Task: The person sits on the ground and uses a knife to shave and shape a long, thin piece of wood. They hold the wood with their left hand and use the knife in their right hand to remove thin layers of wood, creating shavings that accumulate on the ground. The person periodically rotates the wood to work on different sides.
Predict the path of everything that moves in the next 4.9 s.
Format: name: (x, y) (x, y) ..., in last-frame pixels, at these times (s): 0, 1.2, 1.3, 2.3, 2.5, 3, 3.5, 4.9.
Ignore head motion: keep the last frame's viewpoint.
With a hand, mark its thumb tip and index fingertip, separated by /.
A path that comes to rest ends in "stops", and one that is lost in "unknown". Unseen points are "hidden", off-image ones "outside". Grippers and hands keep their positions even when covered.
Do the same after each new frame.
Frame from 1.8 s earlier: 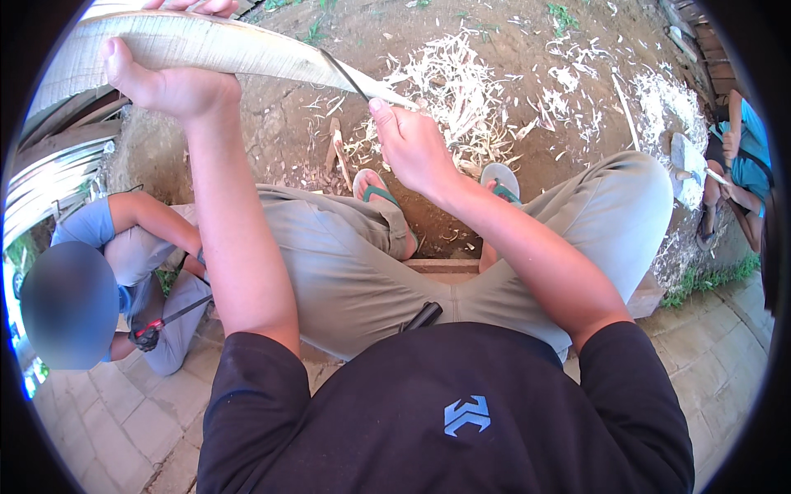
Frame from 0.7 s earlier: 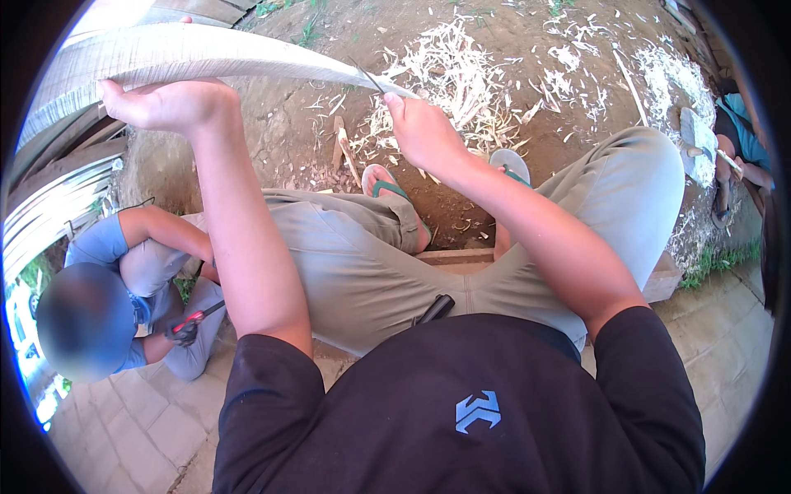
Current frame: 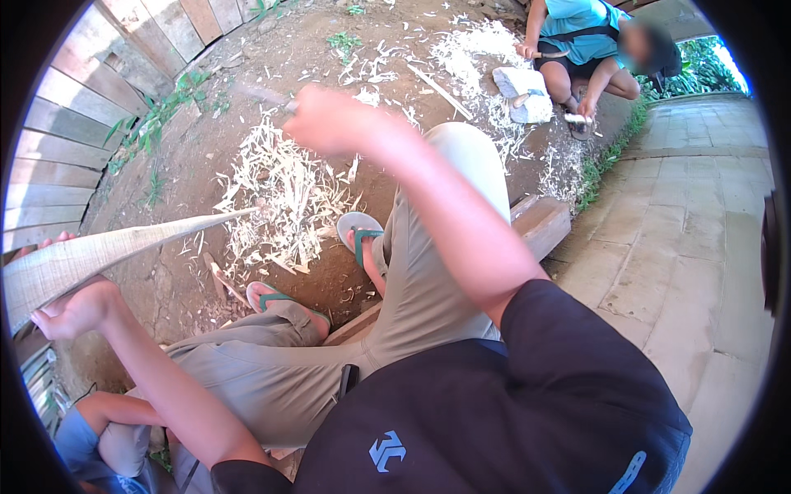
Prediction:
long tapered piece of wood: (87, 257) (85, 272) (87, 270) (86, 270) (82, 275) (77, 283) (62, 267) (65, 273)
dark wide-bladed knife: (274, 99) (463, 87) (463, 87) (463, 87) (463, 87) hidden hidden hidden
slim knife with wooden handle: hidden hidden hidden (435, 122) (435, 122) (421, 97) (400, 66) (182, 241)
left hand: (40, 307)/(35, 250) (36, 318)/(32, 270) (36, 318)/(31, 270) (37, 318)/(32, 271) (35, 318)/(31, 271) (36, 330)/(29, 279) (33, 311)/(34, 238) (27, 296)/(28, 279)
right hand: (291, 130)/(311, 127) (536, 90)/(540, 80) (534, 87)/(531, 83) (513, 136)/(506, 132) (453, 132)/(441, 127) (448, 132)/(442, 131) (429, 79)/(427, 65) (202, 249)/(225, 249)

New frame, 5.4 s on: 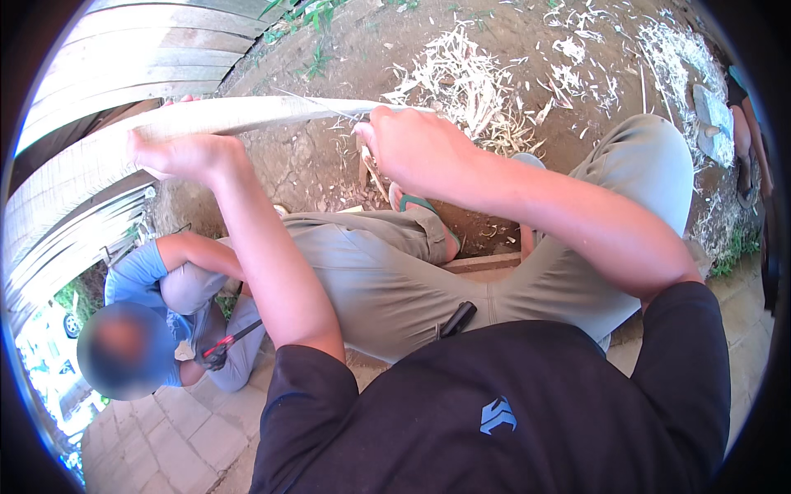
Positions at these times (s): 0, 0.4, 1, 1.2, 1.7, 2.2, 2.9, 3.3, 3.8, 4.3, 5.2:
long tapered piece of wood: (192, 119) (191, 118) (175, 117) (182, 119) (180, 128) (183, 130) (178, 134) (179, 128) (160, 146) (183, 237) (366, 286)
slim knife with wooden handle: (340, 115) (332, 113) (390, 82) (350, 87) (360, 102) (369, 109) (355, 110) (345, 108) (419, 89) (427, 84) (441, 76)
left hand: (132, 139)/(142, 122) (137, 132)/(143, 120) (115, 149)/(141, 84) (119, 148)/(133, 92) (118, 182)/(131, 93) (113, 190)/(131, 101) (116, 178)/(134, 112) (116, 172)/(135, 112) (134, 162)/(139, 117) (183, 248)/(142, 215) (423, 327)/(310, 284)
right hand: (362, 127)/(385, 137) (358, 127)/(382, 141) (408, 91)/(422, 116) (383, 93)/(405, 118) (387, 110)/(410, 133) (394, 117)/(418, 143) (379, 116)/(406, 143) (373, 118)/(394, 140) (418, 100)/(421, 122) (378, 121)/(381, 122) (417, 102)/(424, 101)

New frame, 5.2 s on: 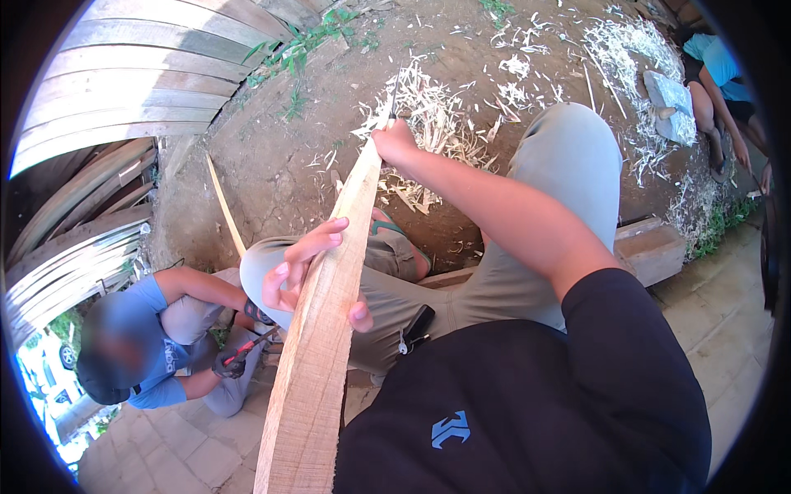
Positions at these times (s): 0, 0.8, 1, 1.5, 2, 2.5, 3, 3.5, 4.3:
long tapered piece of wood: (331, 290) (355, 306) (359, 310) (353, 302) (354, 296) (343, 297) (329, 298) stops
slim knife with wooden handle: (393, 109) (419, 118) (413, 119) (428, 92) (428, 156) (417, 186) (398, 181) (401, 168) (400, 171)
left hand: (363, 304)/(272, 267) (398, 298)/(337, 247) (379, 240)/(364, 199) (365, 147)/(354, 143) (363, 164)/(374, 168) (345, 177)/(383, 187) (340, 182)/(366, 197) (341, 183)/(366, 198) (343, 181)/(370, 188)
right hand: (374, 134)/(382, 132) (398, 141)/(402, 143) (398, 137)/(402, 146) (419, 105)/(442, 104) (439, 168)/(448, 192) (439, 196)/(456, 213) (421, 191)/(441, 204) (416, 184)/(439, 194) (417, 179)/(441, 192)

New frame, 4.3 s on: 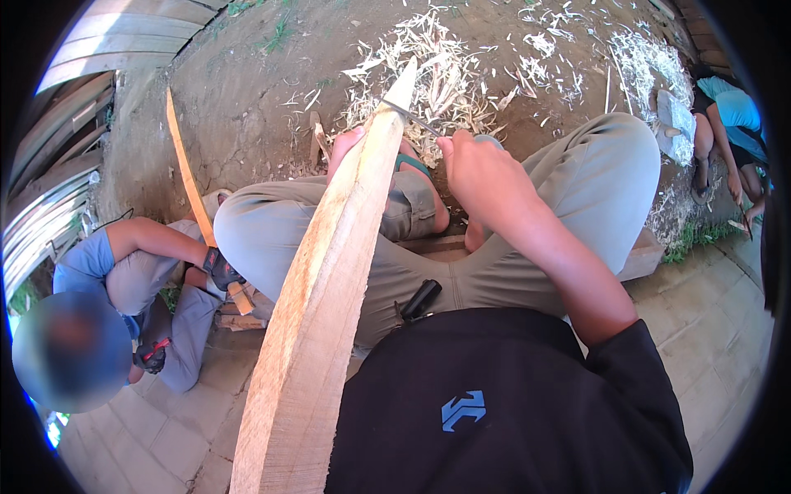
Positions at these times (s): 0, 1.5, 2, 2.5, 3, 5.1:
long tapered piece of wood: (328, 272) (322, 278) (320, 272) (318, 270) (314, 271) (293, 263)
slim knife with wooden handle: (424, 123) (413, 125) (421, 122) (418, 121) (428, 111) (428, 100)
left hand: (352, 124)/(388, 138) (348, 128)/(396, 148) (355, 127)/(381, 164) (354, 128)/(380, 164) (353, 127)/(381, 164) (351, 123)/(387, 149)
right hand: (447, 137)/(464, 156) (435, 141)/(452, 157) (437, 144)/(455, 160) (433, 136)/(450, 150) (437, 128)/(452, 145) (438, 113)/(447, 128)

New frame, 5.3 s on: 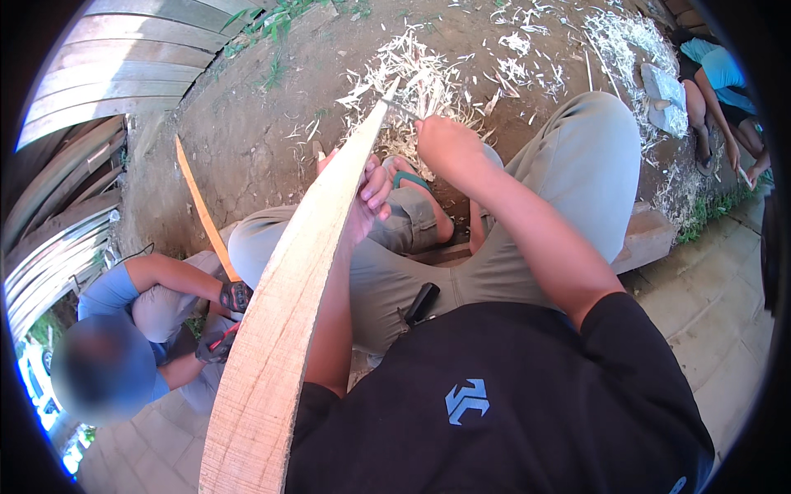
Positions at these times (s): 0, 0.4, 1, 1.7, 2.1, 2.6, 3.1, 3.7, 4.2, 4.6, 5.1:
left hand: (338, 150)/(373, 170) (356, 156)/(370, 171) (359, 161)/(371, 171) (335, 154)/(371, 172) (335, 150)/(371, 170) (339, 154)/(372, 172) (335, 156)/(371, 176) (361, 163)/(370, 172) (355, 162)/(369, 170) (361, 162)/(373, 173) (341, 157)/(372, 173)
right hand: (418, 133)/(430, 147) (417, 132)/(429, 143) (415, 132)/(427, 145) (427, 149)/(436, 149) (425, 146)/(432, 147) (419, 141)/(425, 146) (424, 137)/(428, 142) (417, 137)/(426, 148) (410, 134)/(419, 145) (418, 135)/(419, 141) (420, 128)/(433, 139)

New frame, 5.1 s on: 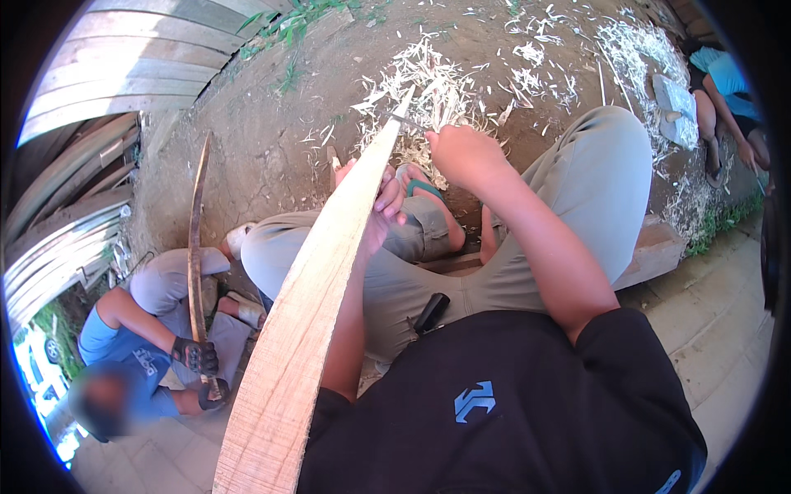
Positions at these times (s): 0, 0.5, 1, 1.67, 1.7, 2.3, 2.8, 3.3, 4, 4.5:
long tapered piece of wood: (315, 282) (331, 289) (325, 293) (324, 294) (327, 296) (318, 290) (335, 300) (341, 304) (343, 297) (332, 289)
right hand: (436, 134)/(448, 146) (443, 140)/(460, 159) (436, 156)/(448, 161) (433, 156)/(439, 157) (435, 154)/(440, 155) (440, 136)/(455, 151) (434, 133)/(455, 147) (431, 133)/(451, 146) stops

